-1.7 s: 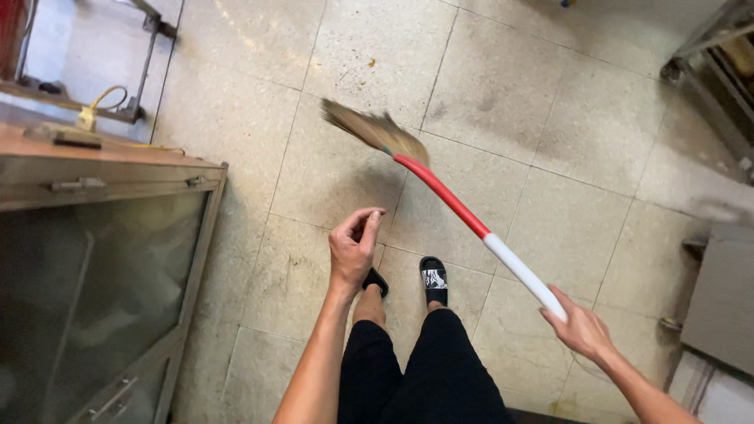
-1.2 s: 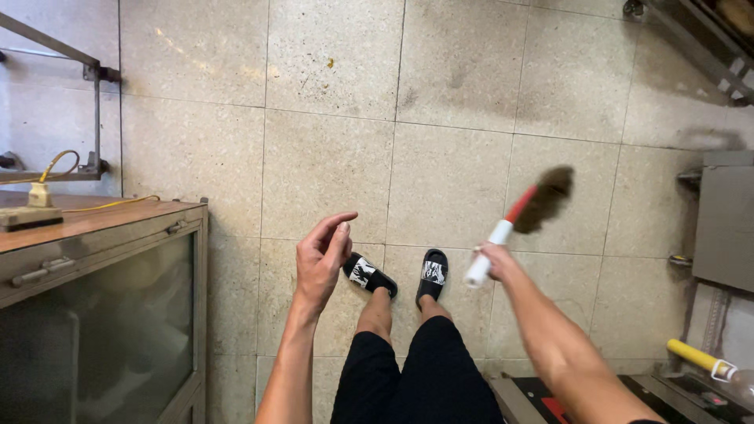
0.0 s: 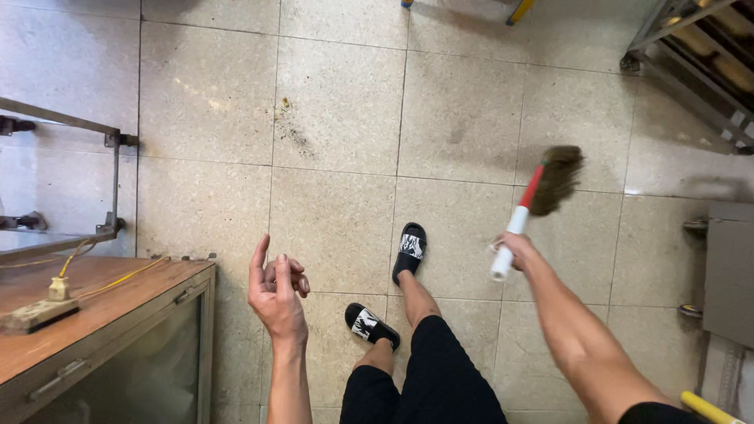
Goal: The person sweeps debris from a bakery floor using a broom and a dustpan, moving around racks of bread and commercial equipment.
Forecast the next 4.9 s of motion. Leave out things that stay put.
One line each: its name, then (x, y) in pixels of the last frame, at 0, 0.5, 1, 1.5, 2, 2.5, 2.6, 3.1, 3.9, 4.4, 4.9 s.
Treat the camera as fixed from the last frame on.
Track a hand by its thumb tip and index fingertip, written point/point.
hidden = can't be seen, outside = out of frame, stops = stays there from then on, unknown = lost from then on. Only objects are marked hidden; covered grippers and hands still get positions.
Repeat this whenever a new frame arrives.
grass broom with red and white handle: (530, 192) (345, 132) (546, 99) (317, 50) outside outside outside outside outside outside outside
left hand: (279, 259)/(277, 242) (334, 150)/(335, 138) (276, 130)/(291, 121) (197, 12)/(218, 11) outside outside outside outside outside outside outside
right hand: (488, 239)/(492, 239) (380, 221)/(381, 209) (522, 169)/(526, 165) (346, 125)/(350, 121) outside outside outside outside outside outside outside

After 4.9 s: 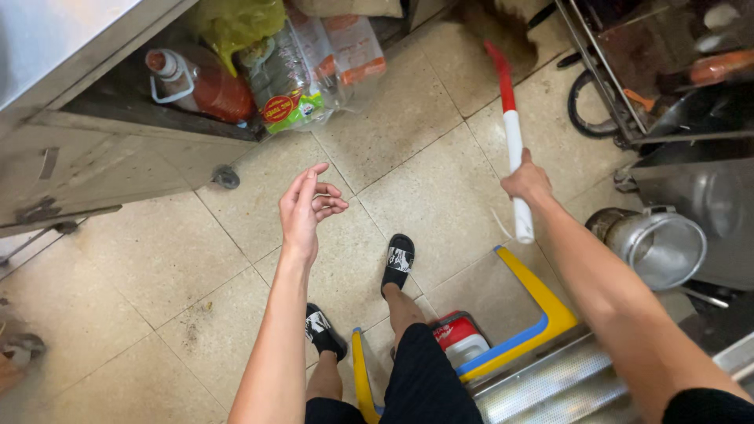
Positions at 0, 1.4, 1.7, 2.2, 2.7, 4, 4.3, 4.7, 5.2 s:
grass broom with red and white handle: (508, 97) (414, 230) (312, 338) (353, 375) outside (245, 423) outside outside (68, 323)
left hand: (310, 174)/(326, 166) (269, 310)/(281, 295) (213, 362)/(227, 343) outside outside outside outside outside outside
right hand: (509, 185)/(530, 152) (402, 316)/(428, 288) outside/(350, 385) outside outside outside outside outside (134, 371)/(135, 332)

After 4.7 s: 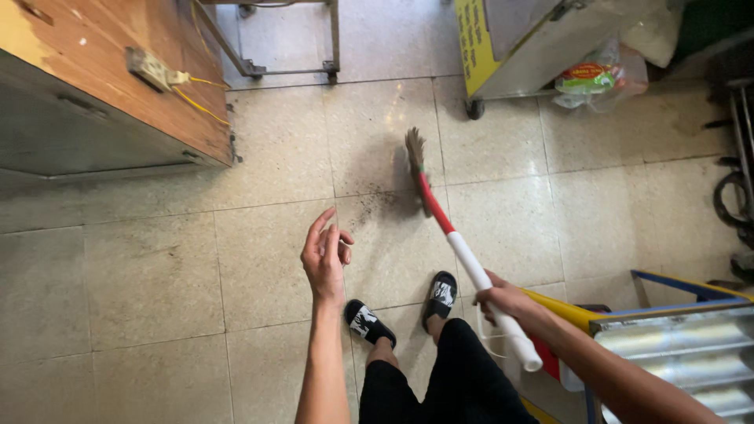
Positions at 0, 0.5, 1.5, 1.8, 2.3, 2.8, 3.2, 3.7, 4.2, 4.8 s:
grass broom with red and white handle: (441, 217) (410, 117) (334, 140) (386, 196) (415, 264) (415, 266) (473, 264) (467, 205) (441, 284) outside
left hand: (336, 227)/(337, 210) (323, 244)/(324, 237) (376, 276)/(371, 267) (378, 281)/(373, 271) (397, 341)/(397, 326) (414, 342)/(413, 328) (438, 278)/(438, 267) (437, 258)/(435, 247) (402, 338)/(399, 317) outside
right hand: (477, 297)/(477, 269) (440, 177)/(444, 152) (392, 171)/(372, 146) (471, 190)/(436, 180) (530, 292)/(492, 262) (484, 280)/(476, 275) (583, 282)/(556, 261) (561, 198)/(530, 189) (542, 258)/(516, 247) outside

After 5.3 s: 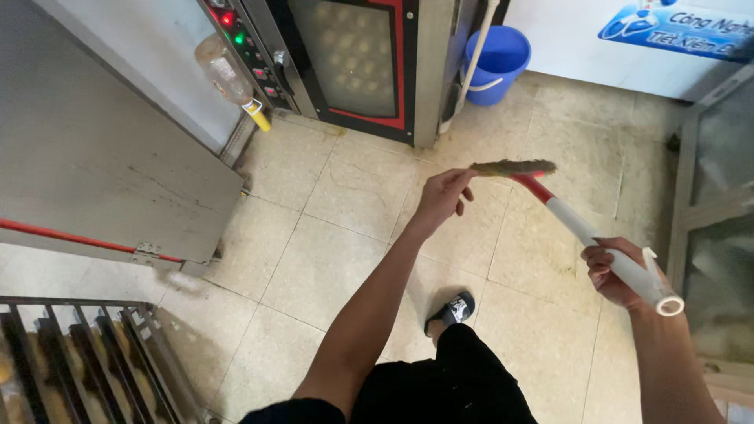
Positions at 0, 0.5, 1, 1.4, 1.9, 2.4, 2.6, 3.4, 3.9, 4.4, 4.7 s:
grass broom with red and white handle: (542, 192) (588, 88) (624, 66) (618, 71) (622, 109) (632, 235) (618, 312) outside outside outside outside
white long-handled dustpan: (459, 104) (459, 104) (459, 104) (464, 95) (466, 106) (546, 192) (563, 246) outside outside outside (594, 416)
small pile of crumbs and dirt: outside outside outside outside outside outside outside outside outside (567, 404) (567, 395)
left hand: (470, 176)/(478, 176) (525, 52)/(524, 59) (505, 11)/(486, 4) (512, 27)/(504, 10) (517, 47)/(513, 47) (577, 159)/(578, 155) (597, 214)/(603, 212) outside outside outside outside
right hand: (604, 238)/(587, 239) (641, 137)/(625, 143) (622, 102)/(617, 112) (616, 106)/(610, 116) (607, 138)/(600, 153) (559, 243)/(567, 267) (531, 295)/(542, 323) outside outside outside outside

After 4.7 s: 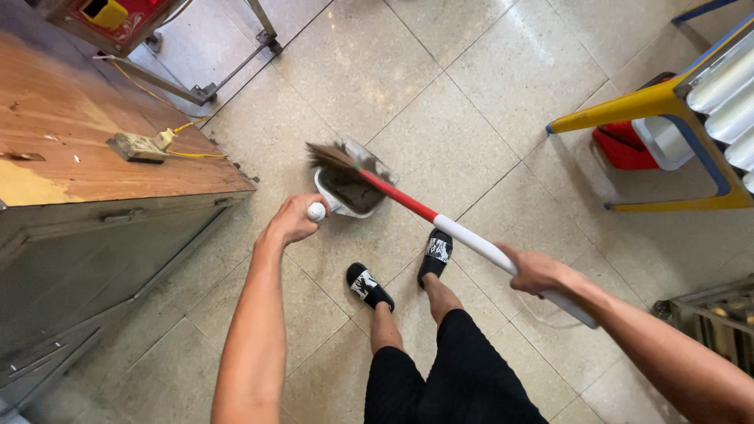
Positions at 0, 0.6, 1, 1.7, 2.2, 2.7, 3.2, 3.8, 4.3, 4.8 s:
grass broom with red and white handle: (415, 206) (391, 228) (385, 206) (354, 240) (395, 245) (339, 337) outside outside outside outside
white long-handled dustpan: (348, 191) (328, 216) (325, 223) (302, 252) (308, 304) outside outside outside outside outside
small pile of crumbs and dirt: (346, 194) (336, 206) (330, 213) (317, 226) (330, 241) (303, 329) outside outside hidden hidden
left hand: (314, 221)/(326, 211) (296, 246)/(310, 237) (282, 262)/(295, 253) (268, 284)/(281, 274) (291, 352)/(285, 343) outside outside outside outside outside
right hand: (517, 278)/(495, 241) (480, 303)/(464, 261) (430, 284)/(430, 253) (423, 307)/(418, 283) (489, 326)/(480, 285) (395, 314)/(403, 307) outside outside outside outside

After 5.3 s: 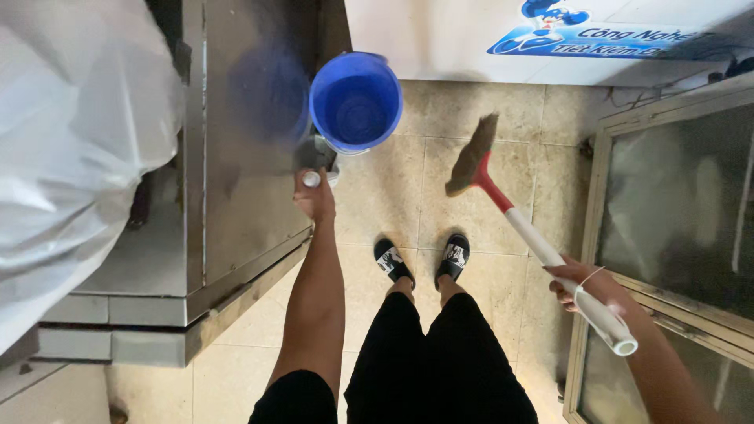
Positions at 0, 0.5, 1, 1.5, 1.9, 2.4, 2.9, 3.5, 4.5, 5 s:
grass broom with red and white handle: (500, 199) (494, 209) (507, 210) (496, 197) (495, 203) (465, 255) (377, 420) (334, 415) (303, 318) (297, 276)
white long-handled dustpan: (317, 161) (320, 159) (331, 169) (321, 167) (329, 168) (322, 179) (322, 179) (322, 179) (322, 179) hidden
left hand: (323, 169)/(313, 173) (307, 132)/(290, 146) (330, 155)/(315, 142) (303, 150)/(290, 140) (325, 152)/(284, 130) (496, 247)/(461, 189) (377, 305)/(353, 298) outside outside outside
right hand: (551, 270)/(547, 265) (553, 280)/(546, 269) (580, 273)/(559, 252) (562, 272)/(545, 255) (563, 258)/(542, 252) (492, 208)/(478, 241) outside (186, 304)/(165, 276) (75, 106)/(50, 76) (122, 128)/(84, 91)

